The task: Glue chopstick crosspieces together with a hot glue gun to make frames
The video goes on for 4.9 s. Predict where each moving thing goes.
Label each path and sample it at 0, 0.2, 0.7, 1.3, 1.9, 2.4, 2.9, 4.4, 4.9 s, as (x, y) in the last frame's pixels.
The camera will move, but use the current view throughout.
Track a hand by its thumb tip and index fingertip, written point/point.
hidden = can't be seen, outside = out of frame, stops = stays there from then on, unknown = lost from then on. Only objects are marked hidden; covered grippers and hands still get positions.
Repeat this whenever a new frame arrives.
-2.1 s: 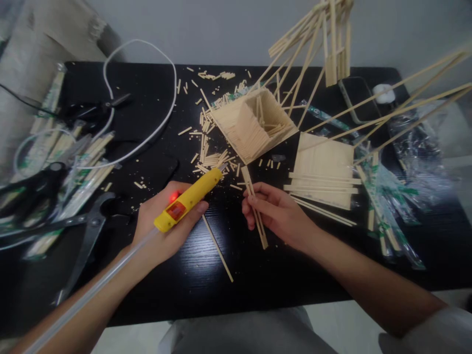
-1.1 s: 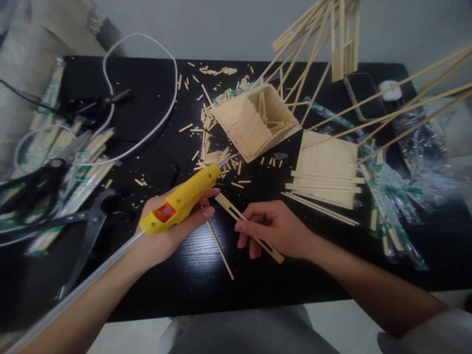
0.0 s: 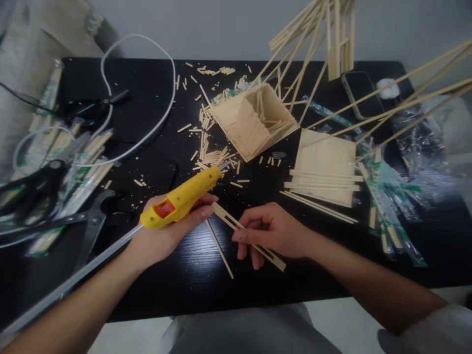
yellow hot glue gun: (181, 198) (179, 195) (169, 189) (163, 187) (136, 170) (131, 168) (134, 169) (165, 185) (185, 200)
narrow glued chopstick frame: (249, 236) (247, 235) (239, 230) (233, 220) (208, 203) (203, 200) (206, 202) (232, 221) (249, 232)
left hand: (214, 208)/(211, 200) (211, 206)/(209, 198) (204, 202)/(203, 191) (202, 205)/(201, 198) (176, 183)/(169, 173) (165, 180)/(165, 169) (171, 180)/(167, 170) (203, 203)/(200, 193) (221, 217)/(219, 205)
right hand: (231, 242)/(238, 243) (231, 237)/(234, 244) (234, 228)/(232, 242) (237, 222)/(232, 240) (244, 220)/(240, 244) (239, 224)/(243, 244) (241, 224)/(239, 243) (237, 231)/(240, 243) (236, 230)/(236, 240)

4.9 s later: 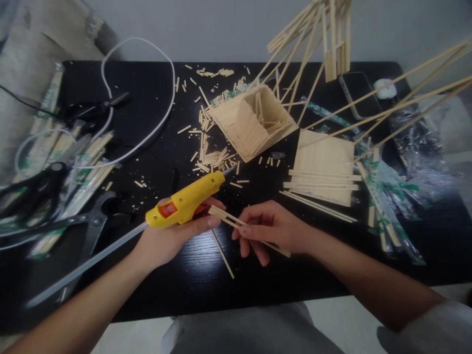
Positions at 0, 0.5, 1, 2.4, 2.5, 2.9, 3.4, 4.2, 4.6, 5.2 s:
yellow hot glue gun: (186, 201) (188, 203) (200, 213) (194, 211) (193, 210) (189, 206) (187, 204) (190, 208) stops
left hand: (221, 218)/(219, 205) (222, 223)/(218, 208) (229, 237)/(225, 223) (229, 232)/(223, 220) (228, 230)/(222, 220) (225, 227)/(219, 213) (222, 224)/(216, 213) (225, 229)/(217, 216) (223, 229)/(218, 215) (227, 230)/(218, 219)

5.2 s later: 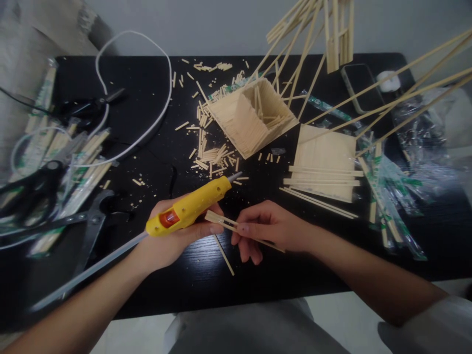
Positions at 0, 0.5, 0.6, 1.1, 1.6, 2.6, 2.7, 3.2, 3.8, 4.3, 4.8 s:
yellow hot glue gun: (189, 206) (188, 207) (189, 207) (187, 205) (182, 204) (178, 202) (178, 201) (157, 192) (145, 190) (157, 197) (159, 196)
narrow glued chopstick frame: (246, 232) (245, 233) (245, 233) (245, 232) (245, 231) (244, 230) (244, 230) (250, 215) (265, 193) stops
left hand: (226, 227)/(216, 217) (224, 226)/(216, 216) (224, 227)/(216, 216) (224, 225)/(217, 212) (219, 222)/(213, 211) (215, 220)/(210, 209) (215, 219)/(210, 209) (193, 201)/(201, 190) (144, 198)/(182, 202) (161, 208)/(177, 217) (160, 205)/(178, 213)
right hand: (233, 229)/(236, 245) (233, 228)/(235, 245) (233, 228)/(235, 245) (233, 228)/(236, 244) (233, 227)/(236, 243) (234, 226)/(236, 242) (234, 226)/(236, 242) (242, 210)/(239, 223) (258, 192)/(251, 192) stops

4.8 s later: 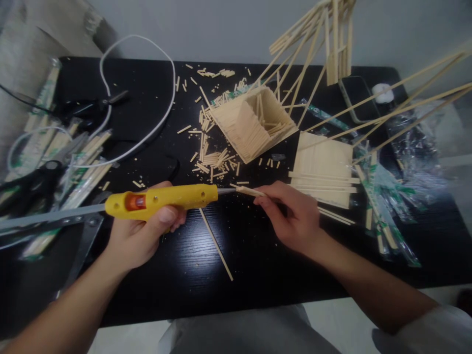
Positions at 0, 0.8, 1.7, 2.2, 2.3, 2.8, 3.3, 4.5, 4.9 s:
yellow hot glue gun: (162, 200) (163, 201) (164, 201) (163, 201) (164, 202) (162, 204) (161, 202) (161, 211) (161, 214)
narrow glued chopstick frame: (265, 198) (265, 199) (265, 198) (265, 197) (265, 197) (265, 199) (265, 198) (258, 208) (258, 207)
left hand: (164, 208)/(181, 217) (169, 211)/(180, 221) (163, 212)/(178, 222) (166, 215)/(175, 223) (166, 215)/(176, 222) (166, 215)/(176, 225) (165, 214)/(174, 226) (169, 226)/(182, 208) (189, 221)/(190, 210)
right hand: (262, 198)/(253, 199) (259, 199)/(250, 198) (260, 199)/(250, 198) (261, 198)/(250, 197) (261, 199)/(250, 197) (259, 200)/(248, 198) (259, 199)/(250, 198) (253, 207)/(243, 210) (253, 205)/(245, 210)

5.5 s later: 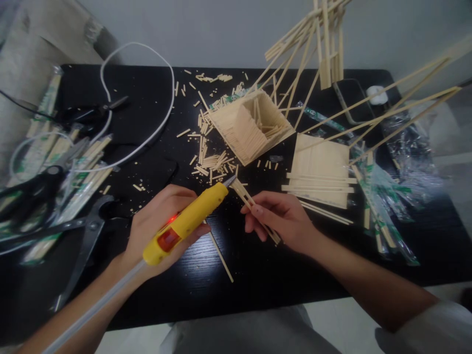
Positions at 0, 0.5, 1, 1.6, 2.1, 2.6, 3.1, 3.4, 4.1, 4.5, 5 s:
yellow hot glue gun: (186, 223) (194, 230) (188, 224) (197, 230) (187, 222) (185, 216) (190, 222) (190, 226) (206, 228) (206, 229) (184, 209)
left hand: (205, 221)/(200, 210) (209, 226)/(206, 213) (203, 219)/(201, 207) (205, 220)/(203, 211) (202, 215)/(198, 207) (202, 213)/(200, 213) (207, 220)/(203, 214) (207, 219)/(204, 213) (211, 221)/(210, 214) (210, 221)/(211, 213) (199, 207)/(192, 201)
right hand: (249, 207)/(242, 214) (248, 206)/(241, 211) (248, 208)/(241, 214) (247, 206)/(241, 212) (250, 206)/(242, 212) (249, 204)/(242, 213) (249, 202)/(244, 213) (248, 202)/(242, 212) (246, 205)/(243, 212) (246, 204)/(241, 211) (249, 195)/(241, 210)

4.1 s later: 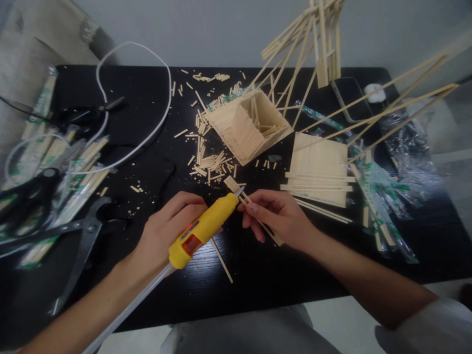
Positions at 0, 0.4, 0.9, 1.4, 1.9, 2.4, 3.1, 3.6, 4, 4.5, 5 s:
yellow hot glue gun: (204, 229) (204, 230) (181, 210) (182, 212) (183, 213) (192, 220) (187, 221) (189, 223) (185, 220) (178, 215) (185, 220)
left hand: (209, 222)/(208, 214) (208, 222)/(209, 214) (197, 208)/(190, 202) (196, 211)/(191, 203) (199, 214)/(193, 208) (210, 225)/(203, 217) (204, 223)/(196, 220) (203, 223)/(195, 220) (198, 221)/(192, 221) (196, 214)/(188, 217) (201, 221)/(192, 223)
right hand: (243, 206)/(240, 212) (243, 205)/(239, 211) (247, 195)/(239, 210) (247, 197)/(234, 211) (247, 203)/(237, 207) (241, 201)/(239, 216) (242, 201)/(239, 219) (242, 203)/(237, 218) stops

